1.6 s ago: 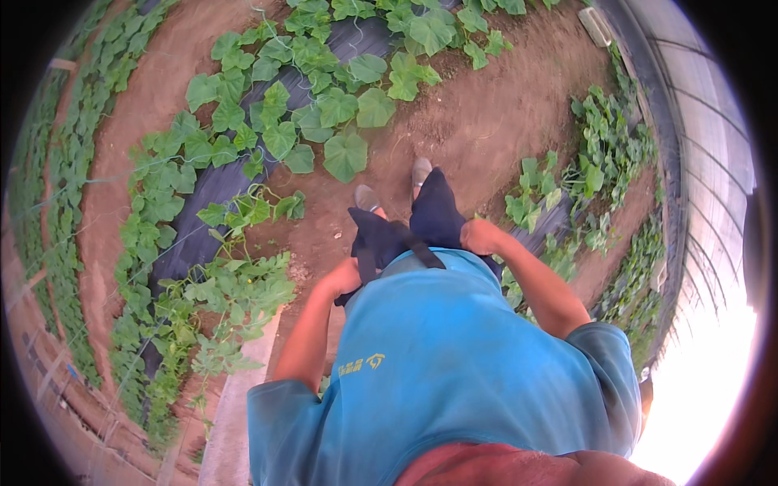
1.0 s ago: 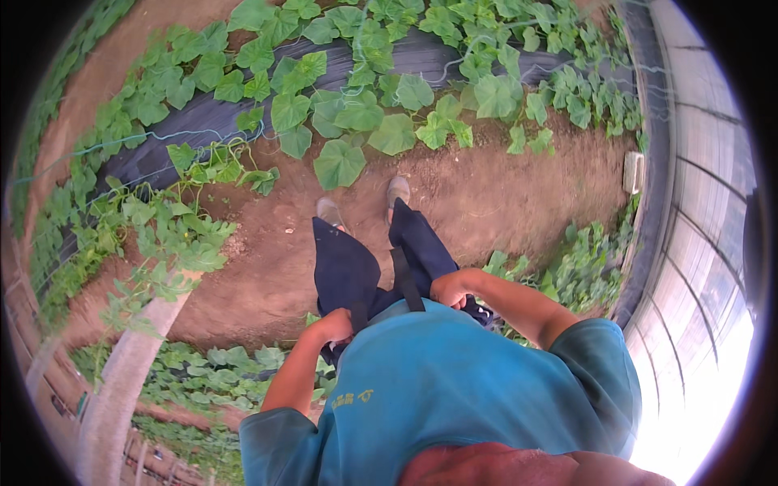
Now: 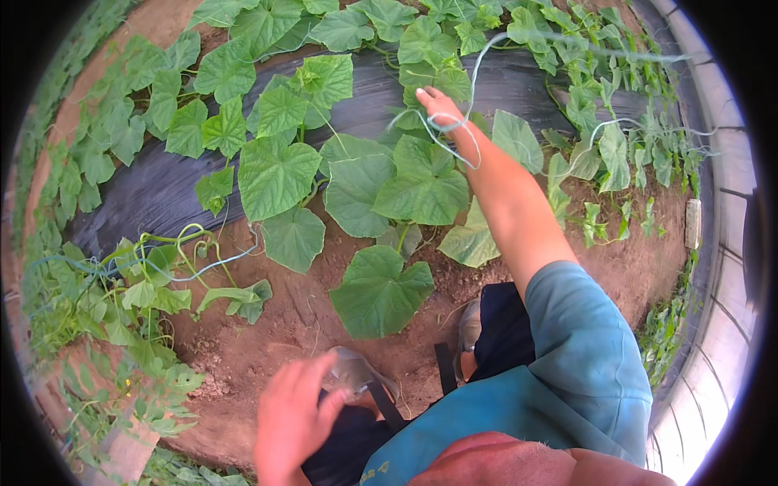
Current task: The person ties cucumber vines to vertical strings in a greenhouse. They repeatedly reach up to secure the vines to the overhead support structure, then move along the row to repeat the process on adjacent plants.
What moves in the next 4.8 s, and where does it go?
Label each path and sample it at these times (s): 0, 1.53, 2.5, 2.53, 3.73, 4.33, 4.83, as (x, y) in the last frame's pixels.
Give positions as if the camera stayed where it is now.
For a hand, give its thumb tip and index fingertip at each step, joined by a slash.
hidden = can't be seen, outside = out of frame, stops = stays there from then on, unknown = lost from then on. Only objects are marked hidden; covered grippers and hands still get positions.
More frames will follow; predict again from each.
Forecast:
leafy cucumber vine: (419, 152) (444, 254) (414, 202) (413, 202) (420, 197) (409, 198) (423, 191)
light blue support string: (474, 79) (375, 155) (394, 112) (394, 112) (517, 128) (515, 449) (541, 153)
left hand: (345, 392)/(333, 358) (411, 171)/(401, 112) (379, 145)/(359, 135) (378, 144)/(359, 135) (385, 154)/(362, 130) (372, 145)/(359, 130) (386, 144)/(360, 119)
right hand: (420, 89)/(427, 87) (421, 239)/(402, 181) (448, 191)/(450, 181) (445, 171)/(443, 167) (701, 196)/(642, 49) (678, 403)/(604, 464) (561, 166)/(540, 182)

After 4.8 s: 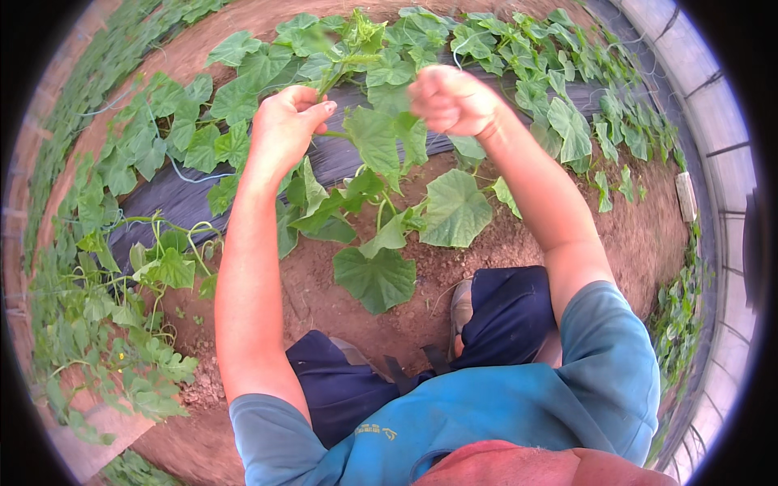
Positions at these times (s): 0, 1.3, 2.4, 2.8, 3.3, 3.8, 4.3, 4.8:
leafy cucumber vine: (367, 141) (385, 148) (385, 146) (385, 142) (384, 143) (385, 144) (367, 148) (367, 145)
light blue support string: (425, 79) (353, 104) (342, 64) (357, 89) (357, 82) (358, 82) (346, 85) (318, 68)
left hand: (334, 106)/(320, 100) (342, 104)/(341, 106) (342, 104)/(342, 83) (355, 94)/(348, 92) (357, 101)/(351, 93) (358, 101)/(353, 91) (346, 91)/(340, 80) (332, 90)/(335, 85)
right hand: (435, 76)/(428, 93) (365, 119)/(362, 102) (353, 100)/(337, 90) (355, 81)/(353, 83) (356, 79)/(348, 76) (359, 91)/(355, 85) (356, 105)/(359, 90) (328, 88)/(335, 66)

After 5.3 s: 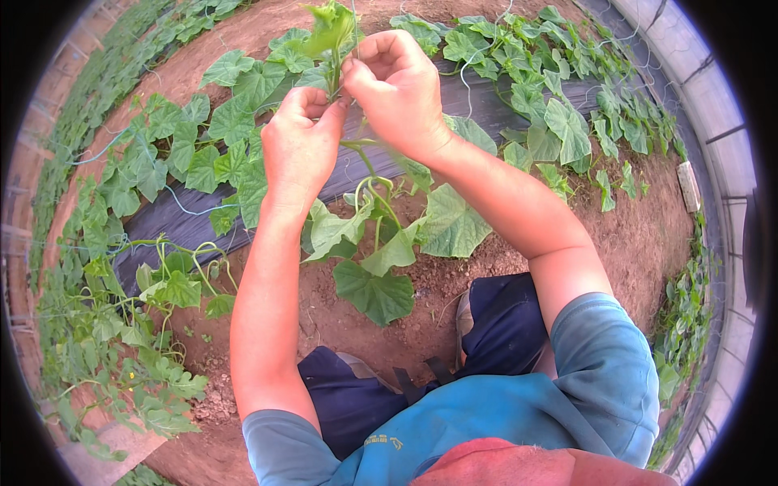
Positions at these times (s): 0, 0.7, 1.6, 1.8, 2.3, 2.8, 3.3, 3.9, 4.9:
leafy cucumber vine: (362, 153) (387, 142) (359, 146) stops
leafy cucumber vine: hidden hidden (277, 176) (281, 174) (285, 181) (266, 190) (270, 193) stops
light blue support string: (346, 61) hidden (374, 108) stops
left hand: (340, 102)/(326, 100) (345, 114)/(333, 99) (273, 197)/(273, 196) (274, 190)/(273, 188) (283, 182)/(281, 174) (269, 175)/(263, 170) (257, 185)/(259, 177) (260, 185)/(259, 179) (257, 183)/(253, 175)
right hand: (344, 65)/(358, 68) (374, 65)/(359, 52) (291, 164)/(294, 154) (300, 133)/(309, 115) (275, 148)/(287, 147) (258, 164)/(267, 163) (269, 171)/(280, 162) (270, 176)/(272, 165) (269, 146)/(253, 109)

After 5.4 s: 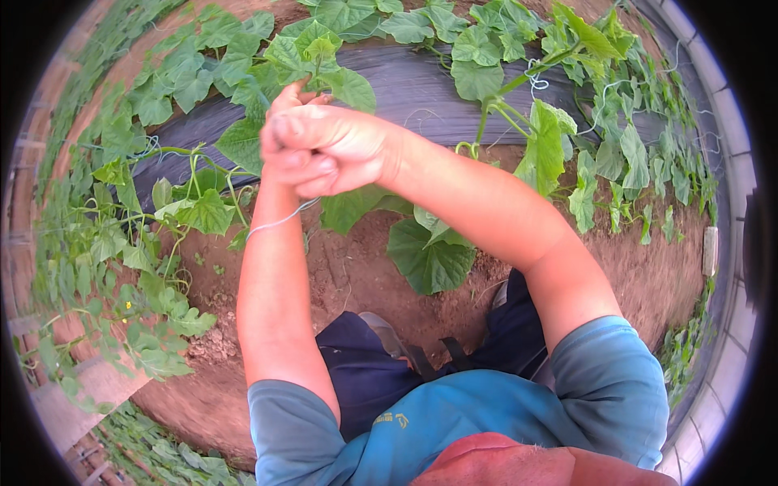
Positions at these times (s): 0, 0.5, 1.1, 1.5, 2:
leafy cucumber vine: (319, 97) (335, 134) (339, 125) (340, 123) (347, 120)
light blue support string: (286, 219) (326, 178) (322, 170) (318, 164) (302, 157)
left hand: (323, 96)/(305, 78) (334, 101)/(323, 92) (328, 97)/(331, 96) (324, 94)/(325, 92) (335, 92)/(338, 83)
right hand: (282, 122)/(267, 150) (333, 98)/(335, 105) (334, 107)/(342, 109) (345, 114)/(343, 100) (344, 88)/(344, 78)

